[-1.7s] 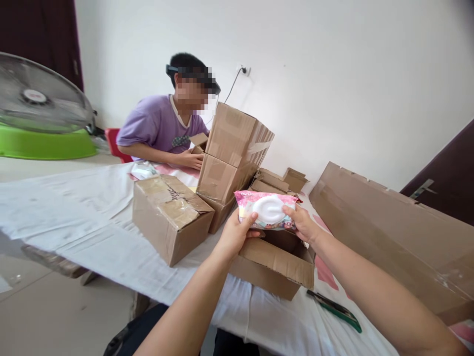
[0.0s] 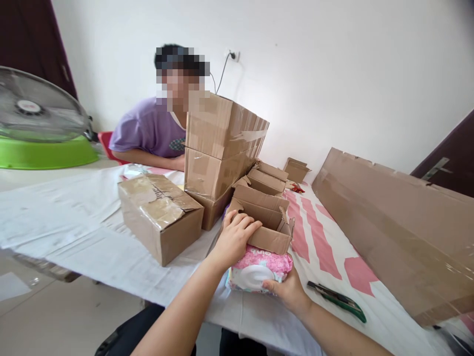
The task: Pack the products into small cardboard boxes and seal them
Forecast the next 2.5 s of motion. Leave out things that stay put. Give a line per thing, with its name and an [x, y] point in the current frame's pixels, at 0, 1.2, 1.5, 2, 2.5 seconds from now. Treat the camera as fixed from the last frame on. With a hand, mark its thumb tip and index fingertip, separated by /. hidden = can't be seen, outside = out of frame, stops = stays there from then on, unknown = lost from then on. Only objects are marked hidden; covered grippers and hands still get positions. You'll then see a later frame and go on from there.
pink wet wipes pack: [259, 271] [257, 248] stops
open small cardboard box: [259, 221] [259, 208] [260, 210] [270, 216] [270, 216]
left hand: [243, 234]/[262, 225] [234, 221]/[227, 204] [238, 223]/[229, 206] [245, 228]/[241, 215] [243, 227]/[237, 214]
right hand: [265, 283]/[272, 252] [257, 261]/[271, 239] [256, 260]/[271, 238] [255, 263]/[266, 243] [257, 265]/[270, 242]

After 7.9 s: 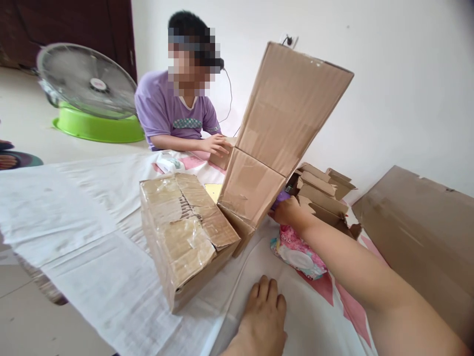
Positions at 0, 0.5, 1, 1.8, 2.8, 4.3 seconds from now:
pink wet wipes pack: [300, 252] [300, 252] [300, 252] [303, 236] [306, 244] [306, 244]
taped small cardboard box: [188, 237] [188, 237] [188, 237] [188, 237] [188, 237] [215, 287]
left hand: [291, 333]/[283, 294] [290, 337]/[284, 298] [292, 339]/[285, 299] [292, 338]/[284, 299] [278, 291]/[279, 287] unknown

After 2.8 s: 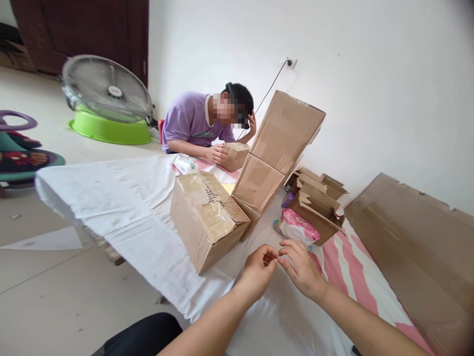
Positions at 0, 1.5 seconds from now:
taped small cardboard box: [207, 219] [230, 254]
left hand: [276, 261]/[278, 259] [314, 327]/[342, 346]
right hand: [280, 259]/[278, 257] [273, 298]/[278, 248]

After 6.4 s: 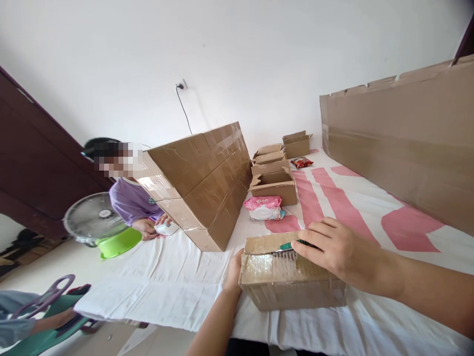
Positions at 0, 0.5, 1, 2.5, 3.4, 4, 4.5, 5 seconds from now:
green and black utility knife: [296, 245] [328, 242] [335, 242] [347, 240] [352, 237] [361, 252] stops
right hand: [311, 244]/[293, 247] [358, 240]/[330, 242] [364, 242]/[335, 243] [384, 235]/[352, 239] [387, 233]/[359, 233] [369, 257]/[360, 246] [366, 257]/[362, 246] [366, 259]/[360, 247]

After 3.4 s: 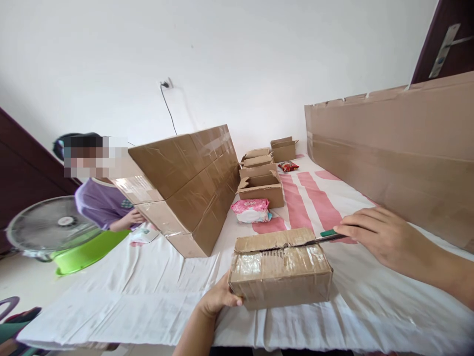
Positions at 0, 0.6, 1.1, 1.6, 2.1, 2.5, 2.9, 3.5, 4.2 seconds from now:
green and black utility knife: [332, 234] [341, 249] stops
left hand: [241, 305]/[255, 262] [241, 306]/[256, 261] [241, 307]/[255, 260] [214, 257]/[218, 244] [237, 266]/[235, 247] [218, 287]/[213, 273] [246, 334]/[243, 325] [223, 312]/[225, 292] [275, 269]/[286, 261]
right hand: [360, 229]/[338, 231] [348, 253]/[340, 244] [345, 254]/[342, 244] [345, 256]/[340, 245] stops

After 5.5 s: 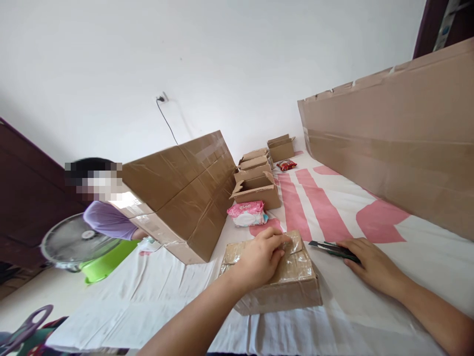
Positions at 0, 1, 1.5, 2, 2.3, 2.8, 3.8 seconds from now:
left hand: [279, 251]/[292, 246] [283, 248]/[288, 251] [287, 247]/[287, 250] [288, 248]/[287, 254] [284, 245]/[286, 248] [284, 250]/[290, 250] [288, 263]/[283, 249]
right hand: [345, 257]/[336, 244] [345, 257]/[336, 244] [345, 257]/[336, 245] [344, 257]/[336, 245] [345, 257]/[336, 245] [345, 257]/[336, 245] [290, 250]/[289, 246]

